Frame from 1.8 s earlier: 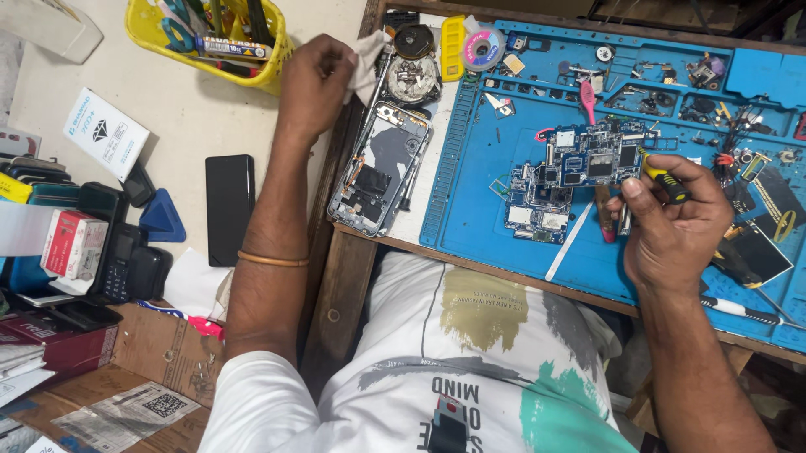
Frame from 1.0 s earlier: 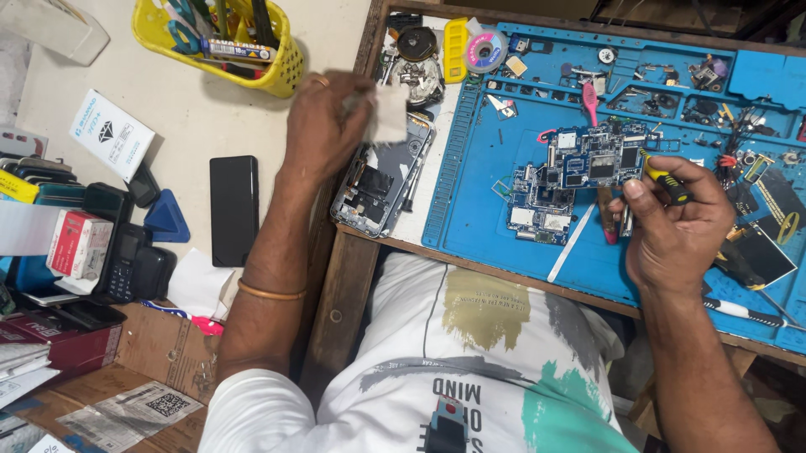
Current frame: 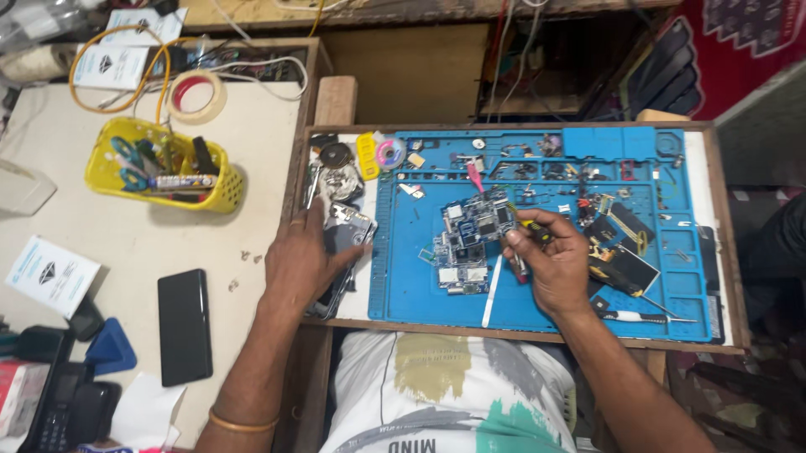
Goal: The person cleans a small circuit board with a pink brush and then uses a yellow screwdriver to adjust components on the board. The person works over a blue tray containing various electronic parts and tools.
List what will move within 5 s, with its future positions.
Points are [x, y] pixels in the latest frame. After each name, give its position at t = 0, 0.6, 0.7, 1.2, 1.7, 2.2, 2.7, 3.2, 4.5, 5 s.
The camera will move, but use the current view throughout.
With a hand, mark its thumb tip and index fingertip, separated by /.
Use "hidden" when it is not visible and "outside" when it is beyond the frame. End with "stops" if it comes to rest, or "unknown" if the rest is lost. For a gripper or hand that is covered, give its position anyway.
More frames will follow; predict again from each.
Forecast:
blue circuit board: [482, 219] [479, 223] [479, 221] [478, 223] [481, 217] [475, 228] [453, 226] [445, 224] stops
yellow and black screwdriver: [530, 228] [530, 229] [530, 228] [528, 228] [532, 225] [526, 232] [542, 224] [508, 255] [503, 265] [518, 255]
opened phone chassis: [340, 255] [325, 257] [327, 255] [333, 252] [318, 249] stops
left hand: [359, 246]/[315, 201] [351, 253]/[300, 208] [352, 251]/[301, 206] [357, 247]/[301, 202] [374, 234]/[303, 179] [478, 265]/[447, 198] [457, 253]/[431, 206] [449, 249]/[421, 204] [447, 247]/[417, 201] [449, 250]/[425, 206]
right hand: [513, 236]/[518, 215] [513, 239]/[517, 216] [513, 239]/[517, 217] [512, 238]/[516, 217] [513, 236]/[518, 213] [511, 246]/[518, 225] [549, 247]/[548, 238] [522, 260]/[513, 248] [493, 269]/[502, 257] [512, 257]/[510, 247]

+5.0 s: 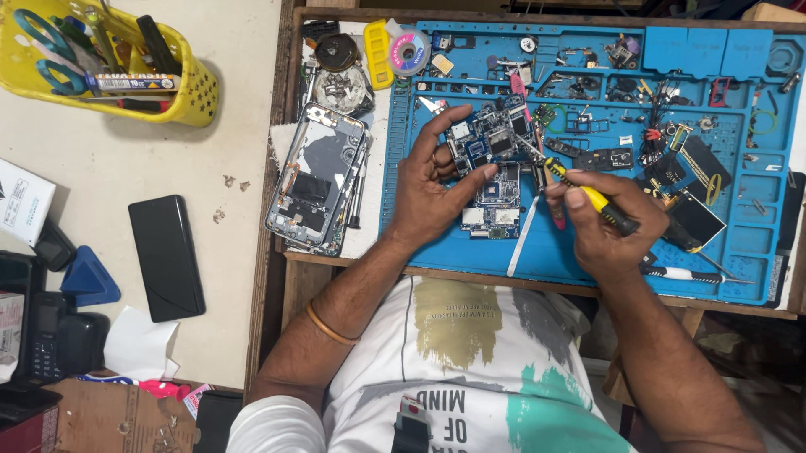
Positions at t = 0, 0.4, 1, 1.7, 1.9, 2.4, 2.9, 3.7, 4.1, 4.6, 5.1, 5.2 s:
blue circuit board: [490, 136] [494, 140] [504, 149] [500, 147] [498, 146] [486, 139] [482, 134] [491, 137] [489, 121] [496, 124] [502, 113] [499, 113]
yellow and black screwdriver: [581, 187] [577, 191] [564, 202] [574, 198] [556, 204] [543, 207] [569, 193] [576, 185] [590, 178] [578, 157] [575, 165] [572, 163]
left hand: [489, 172]/[465, 109] [492, 175]/[470, 112] [500, 182]/[481, 125] [493, 180]/[475, 128] [497, 182]/[475, 121] [488, 172]/[456, 107] [485, 168]/[452, 104] [489, 173]/[464, 105] [489, 155]/[462, 86] [493, 165]/[470, 90] [485, 143]/[465, 75] [480, 134]/[465, 73]
right hand: [572, 190]/[571, 176] [569, 190]/[568, 177] [553, 198]/[557, 186] [563, 194]/[561, 185] [544, 203]/[547, 192] [533, 203]/[537, 194] [562, 190]/[558, 182] [568, 181]/[565, 171] [580, 175]/[575, 164] [563, 165]/[565, 144] [547, 175]/[556, 158] [542, 173]/[554, 157]

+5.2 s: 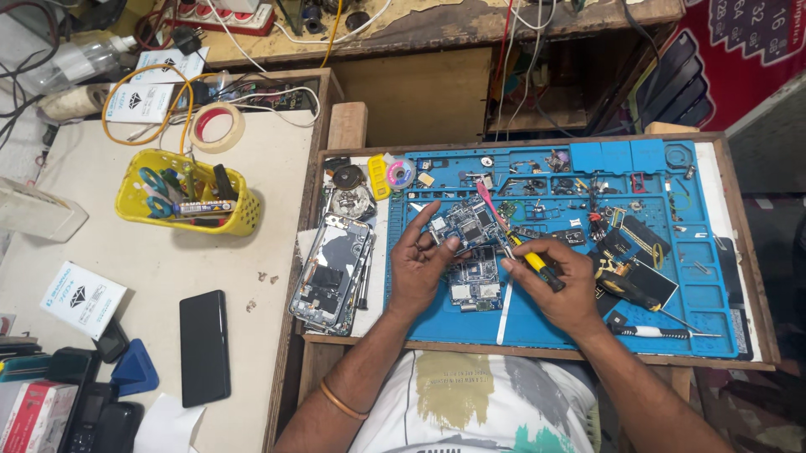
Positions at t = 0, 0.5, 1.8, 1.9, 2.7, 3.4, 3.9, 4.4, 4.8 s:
blue circuit board: [467, 225] [465, 228] [457, 228] [456, 229] [453, 233] stops
yellow and black screwdriver: [530, 257] [528, 261] [528, 259] [525, 260] [516, 278] [514, 284] stops
left hand: [454, 240]/[439, 201] [449, 238]/[441, 210] [413, 220]/[435, 225] [413, 219]/[434, 225] [416, 218]/[435, 227] [420, 216]/[440, 227] stops
right hand: [509, 266]/[516, 253] [500, 268]/[515, 251] [501, 269]/[513, 252] [499, 270]/[511, 254] [493, 290]/[501, 275] [490, 297]/[499, 285] [489, 302]/[495, 288] stops

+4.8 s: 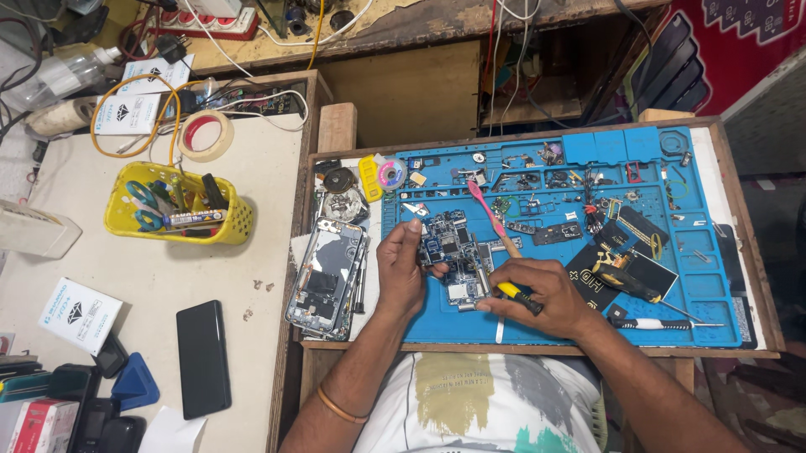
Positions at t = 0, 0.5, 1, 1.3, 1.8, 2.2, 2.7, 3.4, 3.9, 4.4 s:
blue circuit board: [447, 239] [458, 234] [460, 233] [463, 236] [465, 227] [467, 228] [469, 227] [496, 204] [488, 212] [488, 213]
yellow and black screwdriver: [508, 289] [519, 259] [520, 259] [518, 269] [525, 264] [526, 263] [531, 262] [547, 252] [544, 256] [543, 258]
left hand: [413, 223]/[432, 235] [413, 228]/[434, 237] [430, 244]/[446, 235] [428, 238]/[442, 242] [421, 231]/[447, 236] [426, 232]/[445, 237] [425, 234]/[445, 234] [433, 241]/[434, 222] [442, 243]/[432, 223] [377, 227]/[416, 222]
right hand: [485, 307]/[491, 289] [496, 265]/[502, 257] [498, 262]/[503, 252] [493, 271]/[501, 268] [501, 264]/[504, 267] [504, 265]/[506, 267] [508, 262]/[510, 266] [530, 246]/[531, 252] [524, 252]/[525, 256] [524, 254]/[527, 256]

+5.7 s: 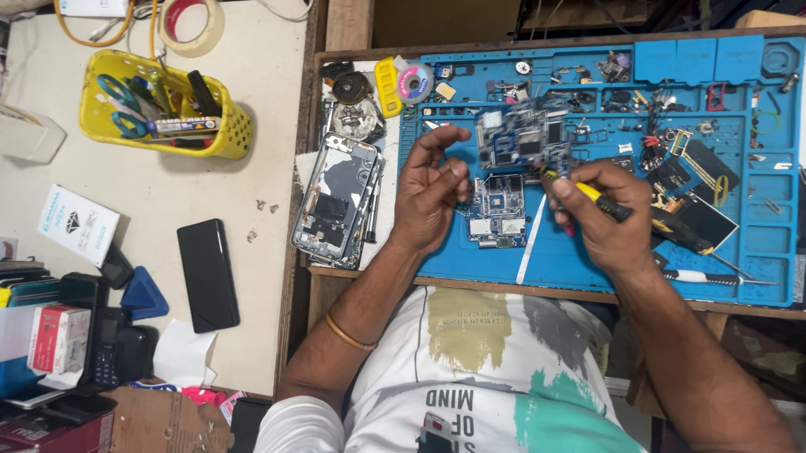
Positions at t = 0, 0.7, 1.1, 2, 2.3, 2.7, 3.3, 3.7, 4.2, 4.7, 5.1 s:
blue circuit board: [523, 137] [508, 178] [525, 186] [521, 173] [510, 155] [514, 157] [507, 158] [497, 169] [493, 172] [495, 172] [507, 162]
yellow and black screwdriver: [586, 191] [577, 183] [585, 184] [577, 182] [572, 188] [576, 187] [563, 194] [546, 212] [540, 221] [548, 214] [567, 194]
left hand: [458, 167]/[455, 133] [464, 164]/[480, 155] [487, 177]/[501, 174] [483, 177]/[490, 181] [463, 160]/[474, 169] [472, 165]/[480, 164] [473, 161]/[470, 149] [469, 158]/[469, 153] stops
right hand: [560, 187]/[562, 191] [556, 187]/[555, 176] [558, 176]/[552, 180] [557, 184]/[549, 180] [548, 189]/[541, 183] [550, 186]/[546, 183] [537, 197]/[538, 193] [520, 217]/[529, 204] [512, 231]/[518, 212] [520, 218]/[528, 206] [542, 199]/[541, 184]

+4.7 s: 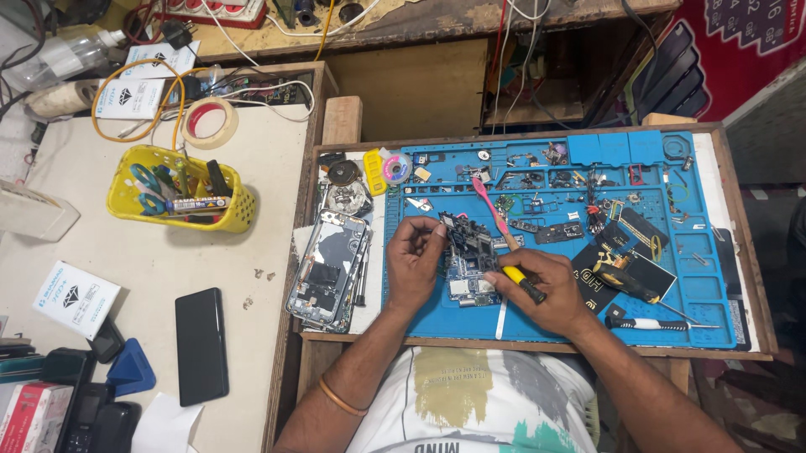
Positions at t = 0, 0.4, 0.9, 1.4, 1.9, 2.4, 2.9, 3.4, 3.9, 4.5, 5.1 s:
blue circuit board: [467, 240] [476, 232] [479, 231] [478, 235] [466, 245] [469, 240] [495, 219] [497, 221] [479, 226] [476, 232] [471, 230]
yellow and black screwdriver: [514, 274] [529, 257] [533, 254] [530, 260] [518, 276] [516, 277] [545, 252] [554, 245] [535, 248] [526, 258] [528, 261]
left hand: [442, 230]/[440, 229] [440, 231]/[440, 228] [447, 236]/[449, 229] [447, 234]/[446, 217] [479, 260]/[477, 235] [480, 261]/[481, 239] [479, 261]/[464, 225] [457, 238]/[463, 220] [440, 232]/[450, 228] [444, 248]/[451, 241] [439, 241]/[444, 226]
right hand: [491, 279]/[497, 268] [508, 262]/[506, 250] [513, 259]/[511, 242] [507, 264]/[508, 248] [496, 275]/[502, 258] [494, 275]/[499, 260] [520, 254]/[521, 245] [534, 243]/[528, 236] [518, 255]/[514, 237] [512, 260]/[511, 232] [509, 265]/[511, 237]

